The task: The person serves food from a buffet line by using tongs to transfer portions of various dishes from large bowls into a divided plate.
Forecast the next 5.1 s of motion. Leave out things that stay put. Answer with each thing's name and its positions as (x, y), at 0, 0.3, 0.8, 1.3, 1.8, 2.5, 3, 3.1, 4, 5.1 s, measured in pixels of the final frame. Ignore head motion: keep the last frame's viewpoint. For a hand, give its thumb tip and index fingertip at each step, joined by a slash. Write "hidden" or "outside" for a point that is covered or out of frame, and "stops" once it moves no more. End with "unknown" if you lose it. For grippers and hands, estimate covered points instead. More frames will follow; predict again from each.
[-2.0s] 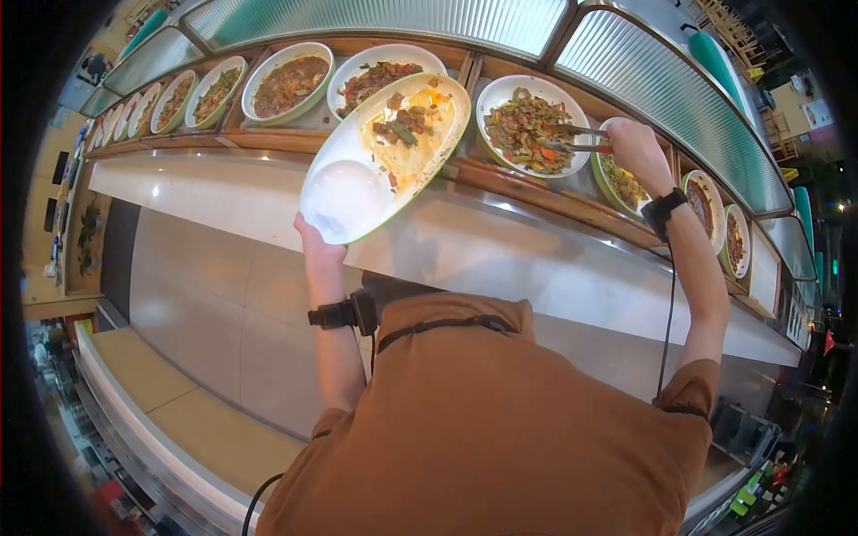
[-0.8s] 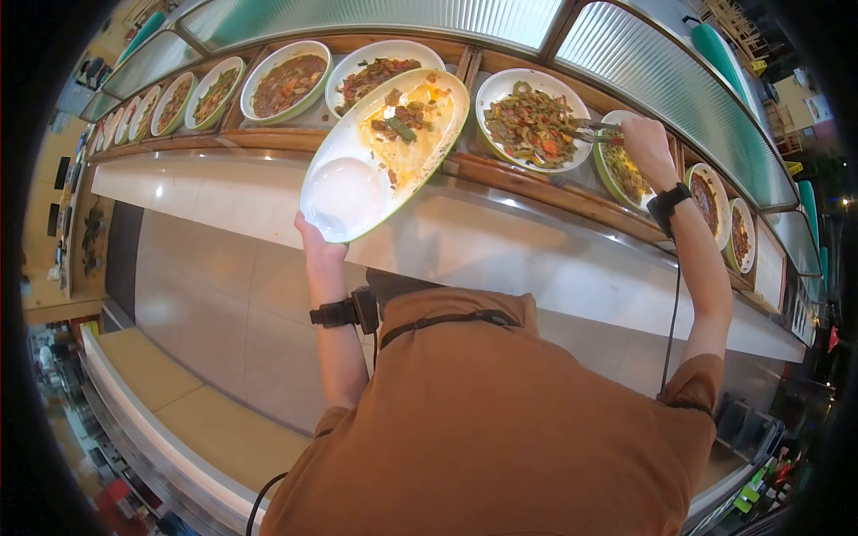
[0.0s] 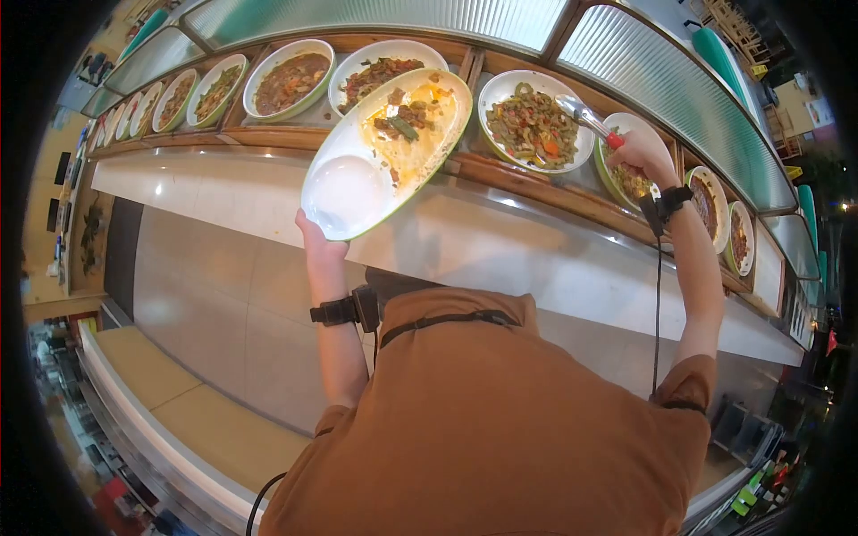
metal tongs with red handles: (599, 129) (587, 110) (487, 93) (462, 106) (483, 85) (606, 129) (594, 143) (590, 143) (591, 134) (465, 109)
right hand: (616, 162)/(624, 161) (591, 143)/(606, 145) (506, 130)/(522, 126) (502, 112)/(499, 111) (514, 102)/(521, 87) (631, 141)/(633, 134) (610, 148)/(613, 146) (615, 147)/(611, 144) (601, 161)/(613, 157) (491, 141)/(502, 132)

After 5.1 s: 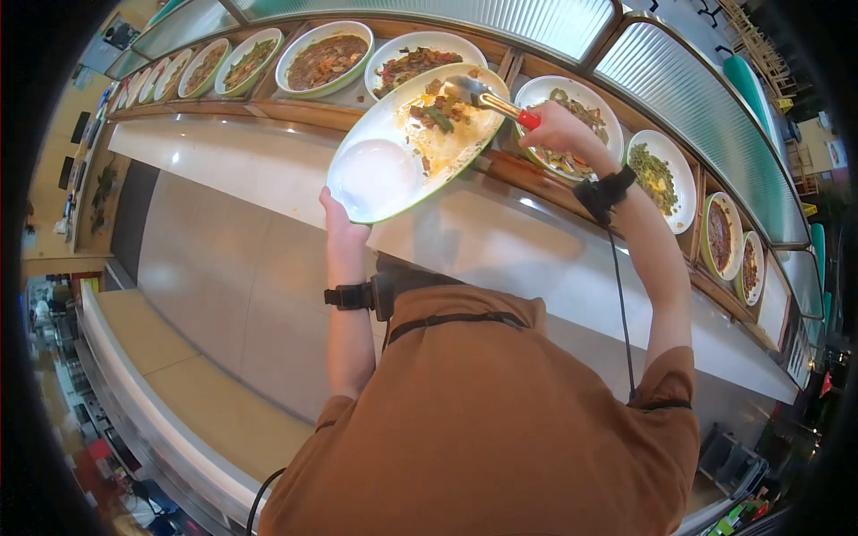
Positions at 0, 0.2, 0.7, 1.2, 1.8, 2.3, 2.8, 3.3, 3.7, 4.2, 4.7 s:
metal tongs with red handles: (504, 107) (501, 116) (500, 110) (621, 126) (633, 161) (620, 161) (623, 165) (624, 162) (616, 170) (630, 157) (624, 133)
orange carrot slice: (580, 156) (580, 156) (580, 156) (580, 156) (580, 156) (580, 156) (580, 156) (580, 156) (572, 152) (593, 121) (585, 87)
right hand: (526, 142)/(538, 134) (530, 142)/(535, 135) (538, 134)/(540, 127) (642, 151)/(645, 146) (657, 173)/(655, 167) (641, 173)/(643, 175) (646, 174)/(647, 173) (647, 186)/(648, 181) (639, 190)/(640, 184) (634, 197)/(645, 193) (624, 170)/(637, 171)

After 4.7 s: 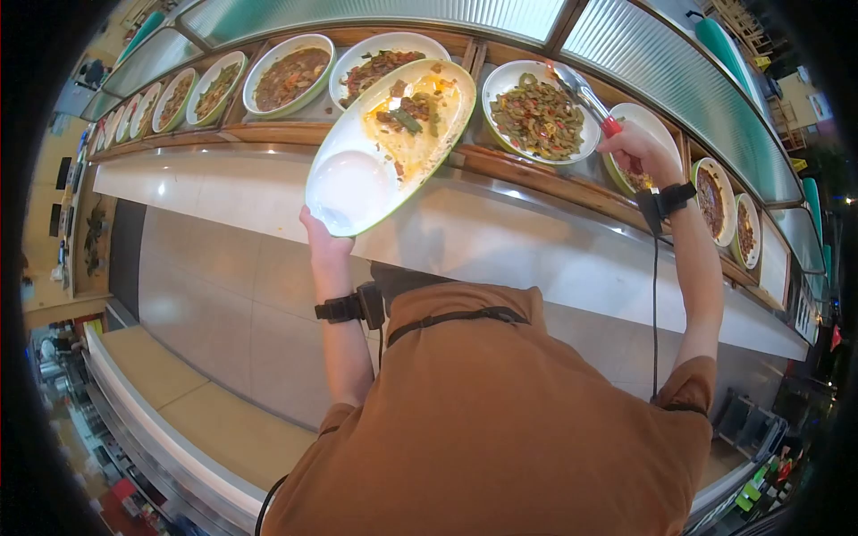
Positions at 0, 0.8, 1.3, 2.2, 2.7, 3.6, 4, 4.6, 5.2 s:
metal tongs with red handles: (597, 110) (475, 96) (469, 82) (595, 124) (607, 117) (568, 89) (561, 106) (589, 120) (571, 116)
right hand: (601, 148)/(615, 147) (514, 108)/(516, 105) (503, 84)/(505, 82) (620, 141)/(623, 133) (634, 131)/(634, 130) (592, 102)/(593, 100) (586, 111)/(591, 108) (618, 128)/(618, 128) (599, 131)/(602, 126)

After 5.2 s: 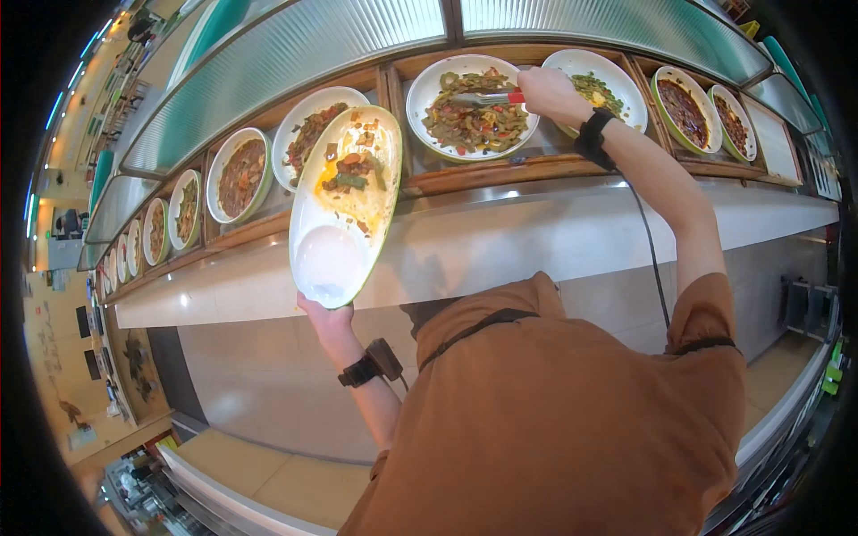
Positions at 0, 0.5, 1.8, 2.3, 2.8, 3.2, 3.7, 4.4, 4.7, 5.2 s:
white oval divided plate with green rim: (345, 205) (345, 205) (347, 205) (346, 208) (346, 206) (347, 208) (301, 221) (237, 242) (244, 236) (233, 235)
metal tongs with red handles: (499, 98) (495, 94) (453, 86) (401, 127) (402, 128) (496, 126) (490, 139) (338, 174) (338, 160) (350, 127)
left hand: (301, 282)/(312, 265) (300, 283)/(311, 265) (300, 283)/(310, 266) (298, 281)/(309, 262) (298, 282)/(310, 262) (298, 287)/(310, 260) (258, 297)/(271, 267) (206, 305)/(216, 281) (212, 298)/(221, 276) (214, 289)/(212, 276)
right hand: (533, 98)/(533, 92) (529, 97)/(524, 85) (476, 123)/(483, 117) (443, 127)/(441, 125) (444, 125)/(446, 126) (488, 161)/(500, 151) (474, 184)/(487, 173) (334, 212)/(349, 206) (339, 199)/(352, 195) (373, 113)/(376, 108)

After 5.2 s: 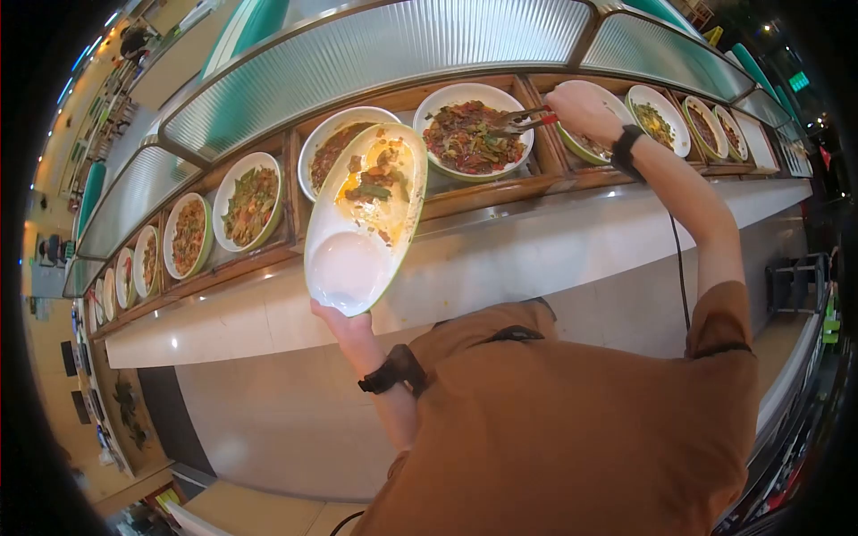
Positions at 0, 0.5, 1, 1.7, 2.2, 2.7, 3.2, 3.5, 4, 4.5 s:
metal tongs with red handles: (531, 119) (524, 126) (525, 121) (507, 127) (516, 121) (457, 111) (430, 150) (435, 144) (433, 142) (527, 111)
left hand: (336, 285)/(320, 273) (315, 285)/(318, 267) (307, 289)/(320, 267) (314, 288)/(319, 271) (347, 295)/(322, 274) (325, 283)/(323, 269) (316, 285)/(321, 267) (324, 283)/(319, 271) (309, 287)/(321, 268) (311, 285)/(326, 265)
right hand: (560, 112)/(562, 108) (554, 129)/(559, 126) (555, 150)/(560, 141) (536, 121)/(537, 120) (542, 149)/(544, 142) (489, 144)/(488, 136) (474, 146)/(471, 143) (478, 143)/(474, 138) (471, 141)/(466, 130) (556, 109)/(558, 107)

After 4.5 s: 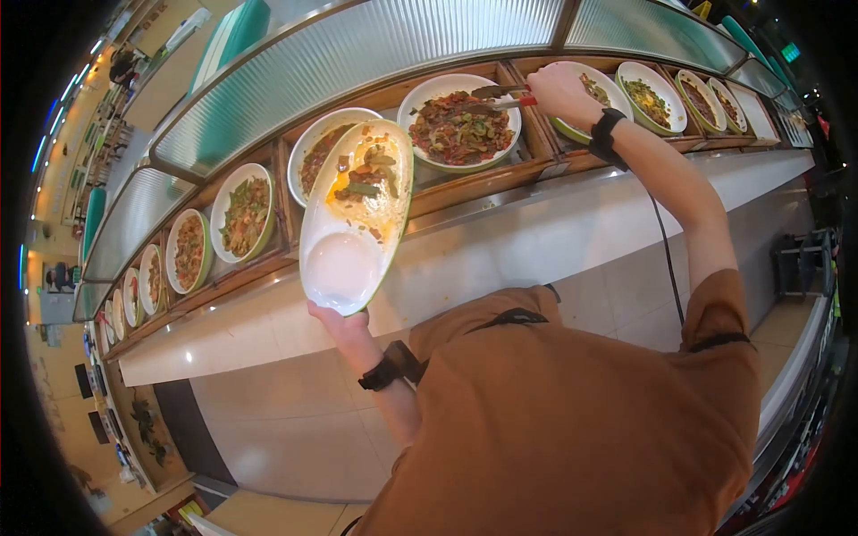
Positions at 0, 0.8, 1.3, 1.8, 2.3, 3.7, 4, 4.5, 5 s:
metal tongs with red handles: (511, 96) (493, 105) (496, 92) (505, 103) (505, 111) (402, 146) (404, 147) (412, 112) (503, 86)
green pepper piece: hidden hidden (457, 105) (459, 113) (461, 116) hidden hidden (370, 155) (368, 155)
left hand: (308, 290)/(322, 269) (310, 291)/(322, 270) (321, 286)/(319, 275) (311, 290)/(323, 270) (309, 289)/(322, 269) (316, 287)/(319, 270) (328, 287)/(318, 275) (312, 294)/(319, 274) (309, 290)/(322, 270)
right hand: (541, 92)/(543, 90) (518, 101)/(521, 97) (522, 116)/(536, 110) (525, 126)/(535, 125) (526, 136)/(536, 135) (426, 171)/(436, 163) (431, 171)/(444, 165) (441, 140)/(455, 134) (534, 87)/(534, 80)

